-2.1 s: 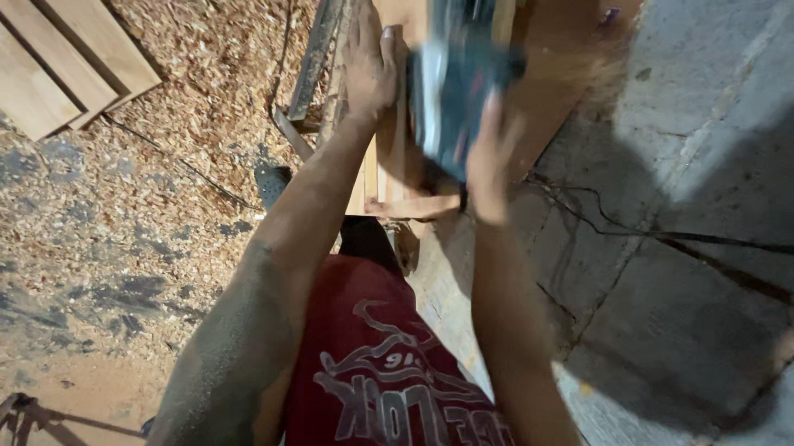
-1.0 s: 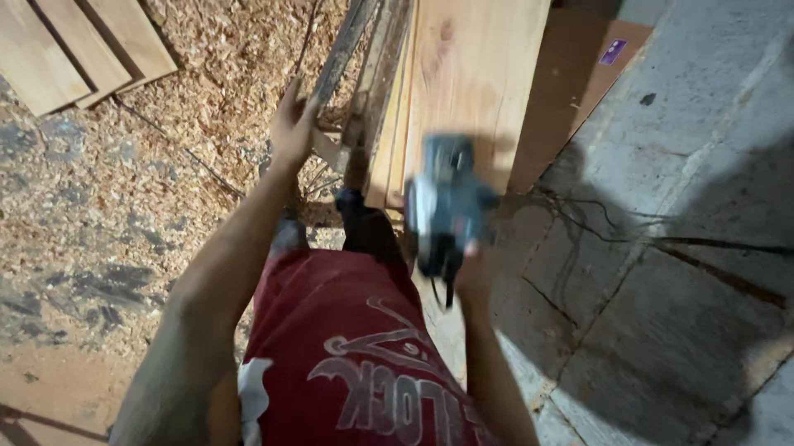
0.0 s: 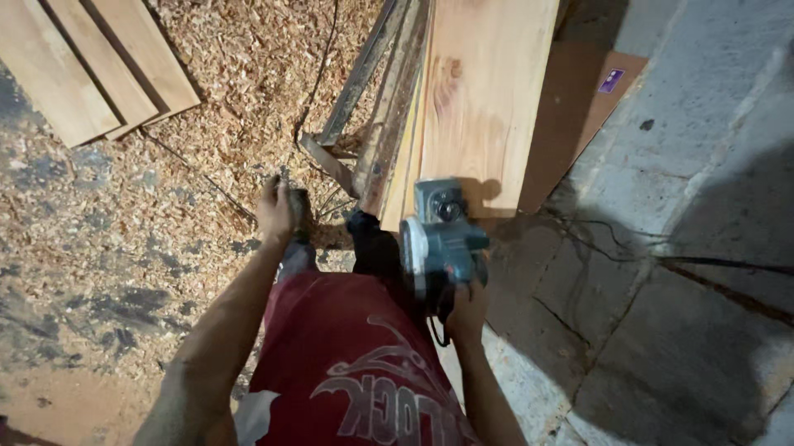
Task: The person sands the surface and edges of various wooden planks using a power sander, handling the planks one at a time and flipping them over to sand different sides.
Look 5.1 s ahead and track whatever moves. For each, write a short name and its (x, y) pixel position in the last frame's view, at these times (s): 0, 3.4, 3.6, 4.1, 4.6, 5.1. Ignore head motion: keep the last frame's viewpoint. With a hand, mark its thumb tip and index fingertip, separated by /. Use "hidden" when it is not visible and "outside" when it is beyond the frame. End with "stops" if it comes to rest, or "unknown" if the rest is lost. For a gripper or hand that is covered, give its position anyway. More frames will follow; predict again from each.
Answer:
blue electric planer-style sander: (443, 244) (486, 173) (474, 262) (497, 101) (484, 252) (502, 55)
wooden plank with dark reddish knots: (481, 87) (458, 75) (462, 84) (456, 102) (465, 75) (454, 27)
left hand: (285, 179)/(280, 173) (420, 65)/(383, 39) (419, 72)/(382, 45) (413, 60)/(377, 31) (419, 61)/(381, 32) (408, 49)/(373, 24)
right hand: (460, 278)/(461, 261) (491, 225)/(511, 202) (491, 300)/(486, 295) (529, 113)/(538, 93) (501, 290)/(494, 283) (533, 61)/(541, 67)

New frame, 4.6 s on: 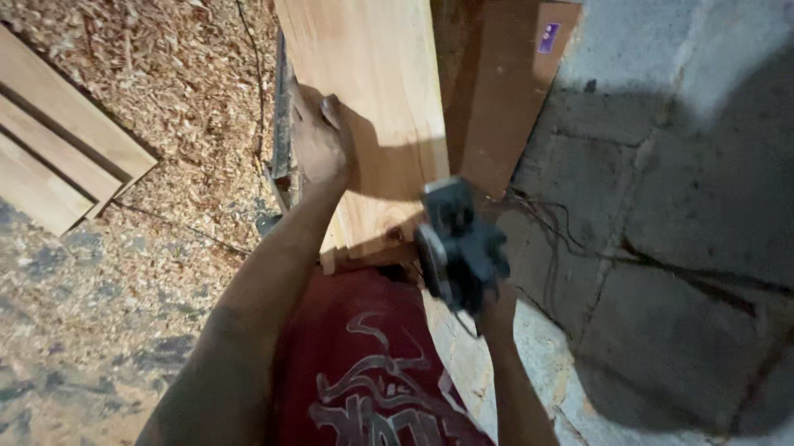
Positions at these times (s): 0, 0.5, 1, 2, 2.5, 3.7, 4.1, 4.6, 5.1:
blue electric planer-style sander: (460, 248) (417, 55) outside outside (402, 75) outside (415, 251) (342, 22) outside
wooden plank with dark reddish knots: (370, 99) (348, 62) (357, 73) (346, 56) (338, 86) (351, 73) (375, 78) (355, 31) (348, 34)
left hand: (330, 92)/(287, 73) (319, 81)/(278, 67) (313, 67)/(274, 48) (322, 74)/(284, 53) (306, 75)/(281, 53) (281, 77)/(302, 74) (332, 74)/(299, 48) (333, 139)/(304, 121) (334, 137)/(303, 116)
right hand: (485, 281)/(479, 275) (446, 55)/(461, 54) outside outside (431, 72)/(450, 48) outside (438, 288)/(446, 265) outside outside

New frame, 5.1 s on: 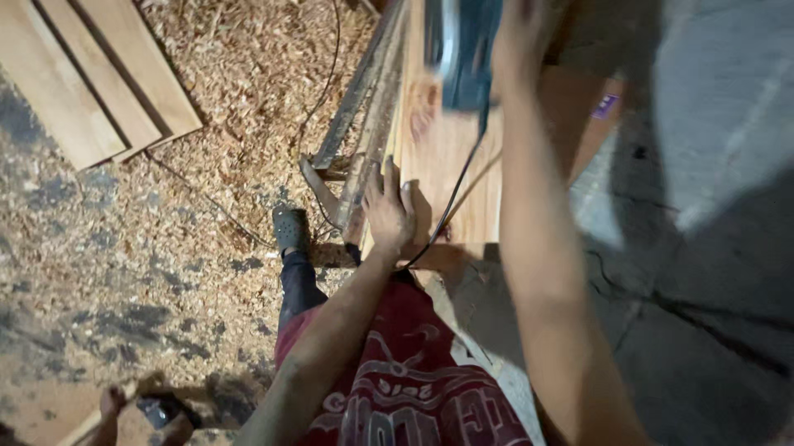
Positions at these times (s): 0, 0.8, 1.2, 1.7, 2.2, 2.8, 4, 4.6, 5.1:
blue electric planer-style sander: (465, 35) (507, 292) (480, 284) (499, 262) (486, 322) (467, 364) (463, 344) (461, 342) (449, 352)
wooden plank with dark reddish knots: (457, 105) (458, 224) (368, 226) outside (284, 224) stops
pale yellowish wooden plank: hidden (474, 183) (474, 183) (474, 183) (474, 183) (467, 169) (475, 115) (468, 167) (453, 189)
left hand: (409, 186)/(387, 159) (354, 197)/(320, 159) (317, 178)/(307, 175) outside (415, 217)/(407, 189) (407, 268)/(430, 236) (397, 189)/(383, 162) (399, 223)/(396, 198) (375, 220)/(343, 222)
right hand: outside (531, 317)/(512, 308) (510, 292)/(499, 292) (531, 273)/(509, 274) (528, 337)/(511, 326) (498, 373)/(483, 365) (501, 349)/(482, 338) (498, 348)/(479, 340) (482, 357)/(465, 347)

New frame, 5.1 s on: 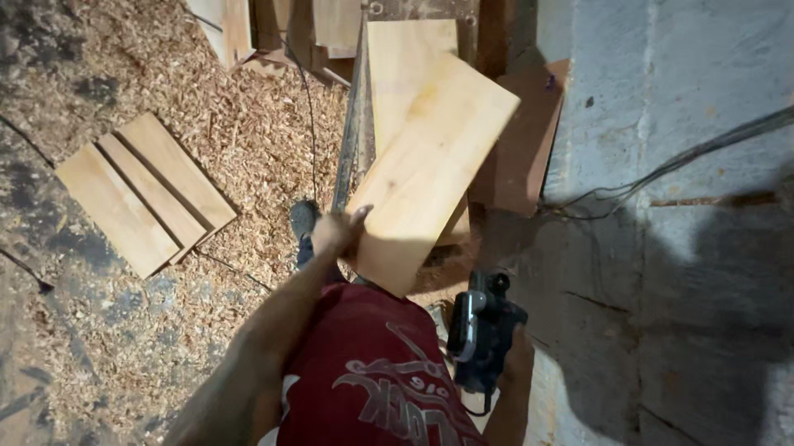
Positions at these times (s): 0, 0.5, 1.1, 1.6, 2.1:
blue electric planer-style sander: (486, 334) (489, 320) (496, 292) (476, 234) (461, 190)
pale yellowish wooden plank: (428, 171) (415, 134) stops
left hand: (369, 212)/(347, 229) (375, 207)/(362, 224) (412, 351)/(468, 294) (387, 136)/(390, 152) (345, 236)/(346, 243)
right hand: (520, 328)/(501, 326) (522, 309)/(501, 314) (530, 277)/(511, 279) (499, 230)/(497, 225) (484, 178)/(472, 176)

